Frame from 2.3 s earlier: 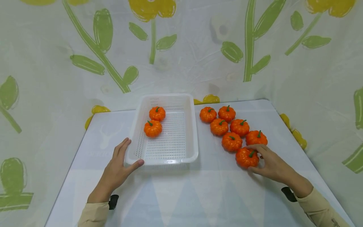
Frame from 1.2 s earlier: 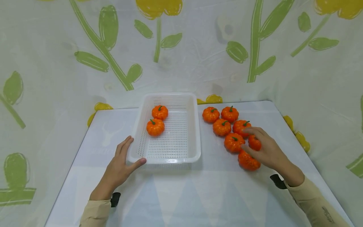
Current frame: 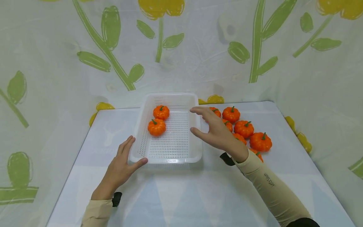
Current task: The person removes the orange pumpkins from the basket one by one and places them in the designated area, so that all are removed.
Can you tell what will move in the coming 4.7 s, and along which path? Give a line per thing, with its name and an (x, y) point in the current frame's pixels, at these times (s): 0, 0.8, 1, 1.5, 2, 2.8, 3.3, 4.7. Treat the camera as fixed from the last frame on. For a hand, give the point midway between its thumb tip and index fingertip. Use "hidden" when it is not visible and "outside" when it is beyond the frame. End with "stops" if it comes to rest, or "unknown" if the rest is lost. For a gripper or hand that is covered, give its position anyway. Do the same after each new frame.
small orange pumpkin: (157, 127) (157, 127) (157, 127) (157, 127) (156, 127) (156, 129) (156, 128) (175, 115)
right hand: (190, 121) (157, 103) (155, 105) (153, 116) (152, 125) (153, 131) (152, 129) (169, 117)

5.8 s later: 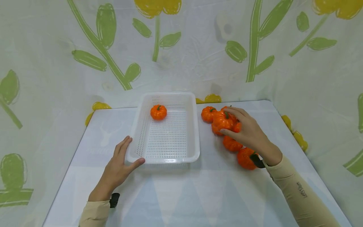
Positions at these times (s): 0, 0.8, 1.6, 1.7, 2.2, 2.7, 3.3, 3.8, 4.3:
small orange pumpkin: (223, 123) (269, 133) (278, 153) (277, 155) stops
right hand: (222, 121) (267, 132) (276, 154) (275, 155) (273, 156) (274, 153) (263, 141) (236, 134) (206, 136)

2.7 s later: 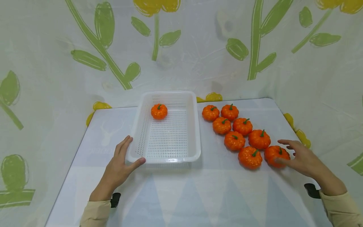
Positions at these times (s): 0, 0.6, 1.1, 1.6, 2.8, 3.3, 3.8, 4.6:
right hand: (275, 152) (265, 140) (237, 134) (207, 136) (159, 94) (158, 90) (157, 105) (155, 109)

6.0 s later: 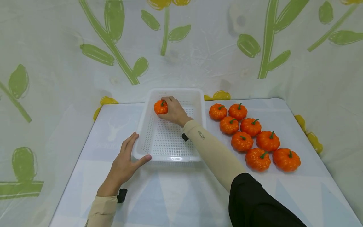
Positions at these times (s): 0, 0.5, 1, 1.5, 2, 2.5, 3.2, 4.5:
small orange pumpkin: (161, 107) (158, 102) (165, 98) (193, 91) (227, 91) (256, 99) (276, 115) (272, 124)
right hand: (158, 107) (155, 102) (161, 98) (189, 91) (224, 90) (255, 98) (275, 114) (273, 117)

